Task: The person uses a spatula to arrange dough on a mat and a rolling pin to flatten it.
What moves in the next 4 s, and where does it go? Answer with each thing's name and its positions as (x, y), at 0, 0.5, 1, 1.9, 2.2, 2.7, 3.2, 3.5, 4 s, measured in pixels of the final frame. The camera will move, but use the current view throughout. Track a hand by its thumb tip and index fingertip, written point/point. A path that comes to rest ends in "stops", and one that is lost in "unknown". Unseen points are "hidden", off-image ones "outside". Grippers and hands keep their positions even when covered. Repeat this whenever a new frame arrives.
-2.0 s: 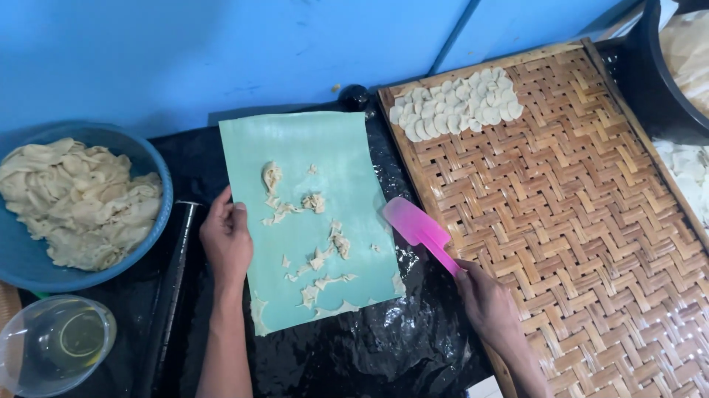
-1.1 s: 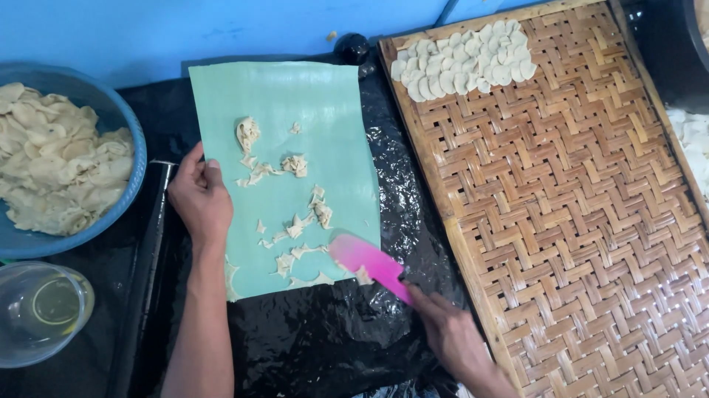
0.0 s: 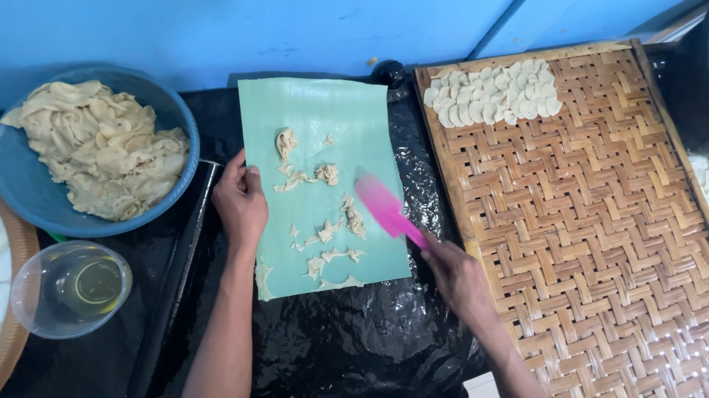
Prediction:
pink spatula: (403, 223) (415, 242) (345, 280) (348, 288) (344, 286) (341, 262) (354, 266) (354, 275) (370, 223)
green mat: (325, 184) (317, 178) (310, 171) (312, 172) (314, 169) (316, 172) (317, 173) (317, 175) (323, 180)
small portion of dough: (321, 207) (317, 206) (297, 208) (304, 186) (304, 186) (304, 186) (304, 186) (304, 186) (308, 193)
left hand: (255, 170)/(250, 150) (250, 172)/(246, 157) (243, 172)/(239, 159) (245, 175)/(243, 164) (245, 175)/(243, 163) (246, 175)/(244, 165) (249, 176)/(248, 165) stops
right hand: (428, 252)/(428, 228) (436, 279)/(434, 252) (373, 308)/(369, 283) (410, 289)/(378, 279) (405, 288)/(380, 276) (399, 259)/(365, 253) (402, 267)/(383, 256) (397, 269)/(375, 262) (411, 250)/(395, 226)

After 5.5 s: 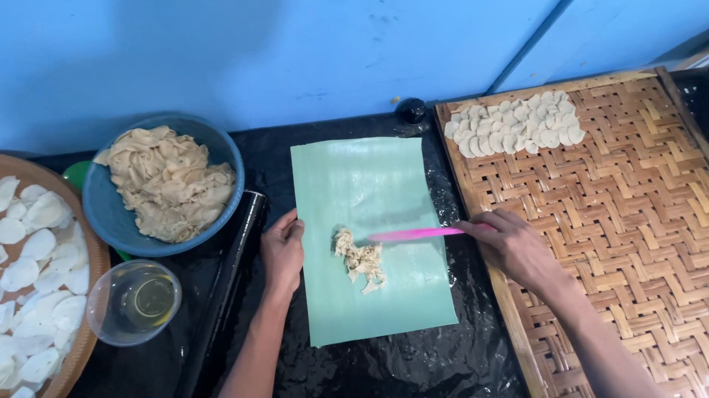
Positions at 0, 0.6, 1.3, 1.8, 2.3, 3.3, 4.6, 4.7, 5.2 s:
pink spatula: (427, 232) (419, 251) (474, 231) (428, 253) (417, 288) (501, 236) (495, 244) stops
black rolling pin: (224, 292) (224, 292) (228, 294) (259, 295) (304, 311) (330, 289) (361, 238) (364, 247) (367, 245)
small portion of dough: (360, 260) (379, 275) (377, 271) (377, 271) (375, 293) (400, 268) (400, 268) (400, 268) (383, 269)
left hand: (300, 222)/(302, 209) (299, 222)/(300, 209) (259, 259)/(239, 235) (270, 298)/(233, 268) (325, 314)/(296, 271) (337, 306)/(338, 261) (373, 209)/(346, 174) (371, 226)/(350, 191) (354, 270)/(348, 235)
right hand: (481, 245)/(453, 223) (484, 252)/(448, 240) (511, 272)/(499, 256) (466, 279)/(462, 261) (486, 307)/(449, 288) (529, 279)/(530, 259) (419, 203)/(427, 185) (420, 218)/(432, 194) (418, 323)/(398, 305)

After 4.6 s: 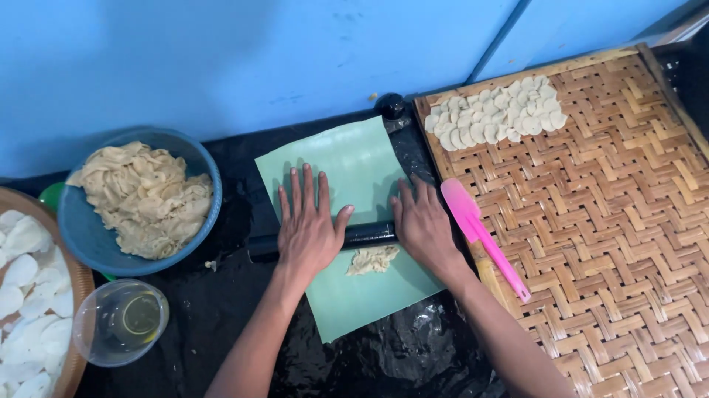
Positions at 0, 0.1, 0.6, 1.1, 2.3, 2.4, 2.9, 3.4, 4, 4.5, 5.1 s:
green mat: (351, 223) (351, 223) (347, 232) (324, 207) stops
black rolling pin: (343, 238) (346, 247) (350, 245) (347, 282) (338, 240) (336, 235) (342, 244) (344, 261) (338, 237) (338, 245) (345, 262)
small portion of dough: (372, 258) (372, 258) (358, 272) (328, 237) stops
left hand: (348, 210)/(319, 175) (347, 227)/(323, 192) (334, 273)/(325, 237) (344, 297)/(332, 258) (331, 259)/(318, 227) (330, 249)/(310, 214) (333, 272)/(312, 235) (322, 279)/(307, 243) (326, 235)/(298, 204) (324, 242)/(298, 213) (330, 265)/(310, 235)
right hand: (395, 200)/(403, 180) (396, 215)/(407, 190) (402, 321)/(379, 305) (391, 264)/(389, 236) (371, 207)/(380, 177) (368, 200)/(376, 171) (377, 237)/(385, 200) (386, 273)/(383, 241) (366, 201)/(368, 165) (365, 212)/(371, 177) (375, 234)/(383, 199)

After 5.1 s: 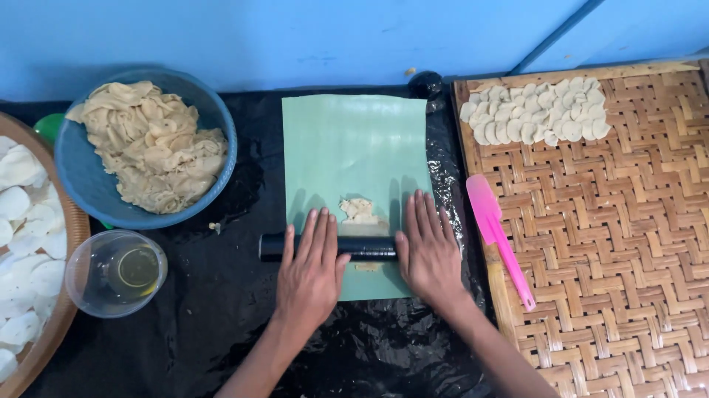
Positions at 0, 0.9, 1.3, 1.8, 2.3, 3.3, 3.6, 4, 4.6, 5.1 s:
green mat: (358, 193) (358, 193) (358, 193) (358, 193) (358, 193) (359, 200) (377, 220) (375, 238) (349, 242) (347, 243)
black rolling pin: (359, 248) (361, 282) (362, 264) (361, 248) (360, 237) (360, 287) (355, 289) (359, 296) (358, 296) (348, 263)
small portion of dough: (363, 230) (363, 230) (363, 230) (363, 230) (363, 230) (367, 252) (373, 270) (381, 288) (363, 290) (357, 286)
left hand: (347, 252)/(330, 216) (340, 296)/(334, 259) (340, 283)/(334, 251) (350, 244)/(330, 207) (353, 220)/(335, 184) (337, 311)/(331, 277) (331, 310)/(328, 277) (335, 318)/(332, 286) (335, 319)/(327, 285) (340, 251)/(317, 213)
right hand: (400, 228)/(415, 191) (416, 306)/(413, 269) (402, 268)/(409, 235) (398, 235)/(414, 196) (398, 212)/(413, 175) (416, 320)/(408, 298) (421, 344)/(406, 323) (437, 363)/(419, 341) (428, 351)/(419, 324) (385, 240)/(392, 202)

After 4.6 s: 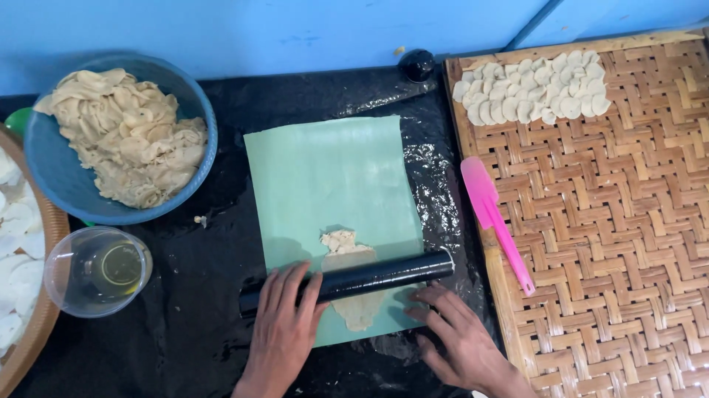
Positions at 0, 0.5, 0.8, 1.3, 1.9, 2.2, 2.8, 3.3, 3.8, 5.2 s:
black rolling pin: (349, 282) (337, 249) (338, 232) (333, 244) (325, 221) (327, 210) (320, 181) (338, 252) (332, 239) (334, 221)
small portion of dough: (352, 276) (332, 267) stops
left hand: (326, 307)/(316, 272) (328, 238)/(302, 199) (331, 207)/(298, 159) (316, 266)/(307, 228) (313, 245)/(302, 209) (321, 217)/(292, 178) (305, 203)/(289, 167) (329, 272)/(309, 230) (330, 234)/(296, 191) (316, 244)/(313, 205)
right hand: (421, 334)/(411, 308) (374, 224)/(381, 185) (372, 194)/(382, 154) (368, 203)/(378, 166) (363, 201)/(370, 164) (359, 179)/(363, 141) (350, 119)/(355, 94) (369, 239)/(373, 204) (356, 213)/(364, 170) (367, 209)/(371, 180)

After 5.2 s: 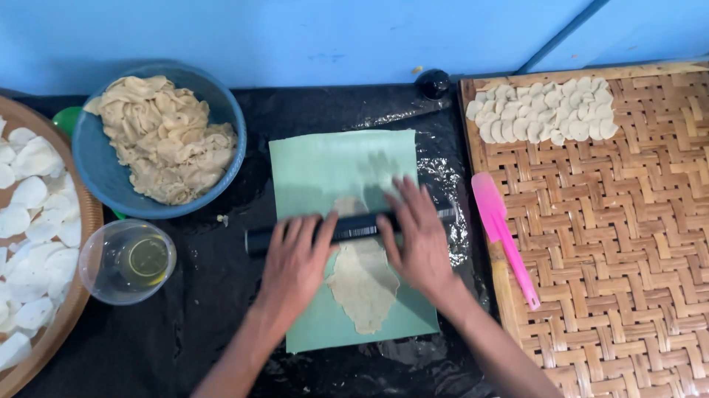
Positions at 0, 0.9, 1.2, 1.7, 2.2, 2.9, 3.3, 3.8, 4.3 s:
black rolling pin: (351, 228) (345, 230) (343, 192) (339, 172) (347, 221) (350, 227) (358, 266) (353, 245) (351, 288)
left hand: (333, 249)/(333, 212) (345, 240)/(316, 199) (339, 160)/(308, 119) (328, 196)/(323, 160) (341, 233)/(318, 198) (335, 234)/(309, 195) (345, 316)/(324, 275) (342, 263)/(315, 220) (340, 303)/(325, 264)
right hand: (383, 219)/(388, 191) (368, 225)/(375, 186) (364, 151)/(373, 113) (368, 97)/(380, 81) (359, 175)/(373, 142) (363, 195)/(373, 159) (380, 277)/(391, 236) (365, 227)/(378, 187) (401, 282)/(411, 244)

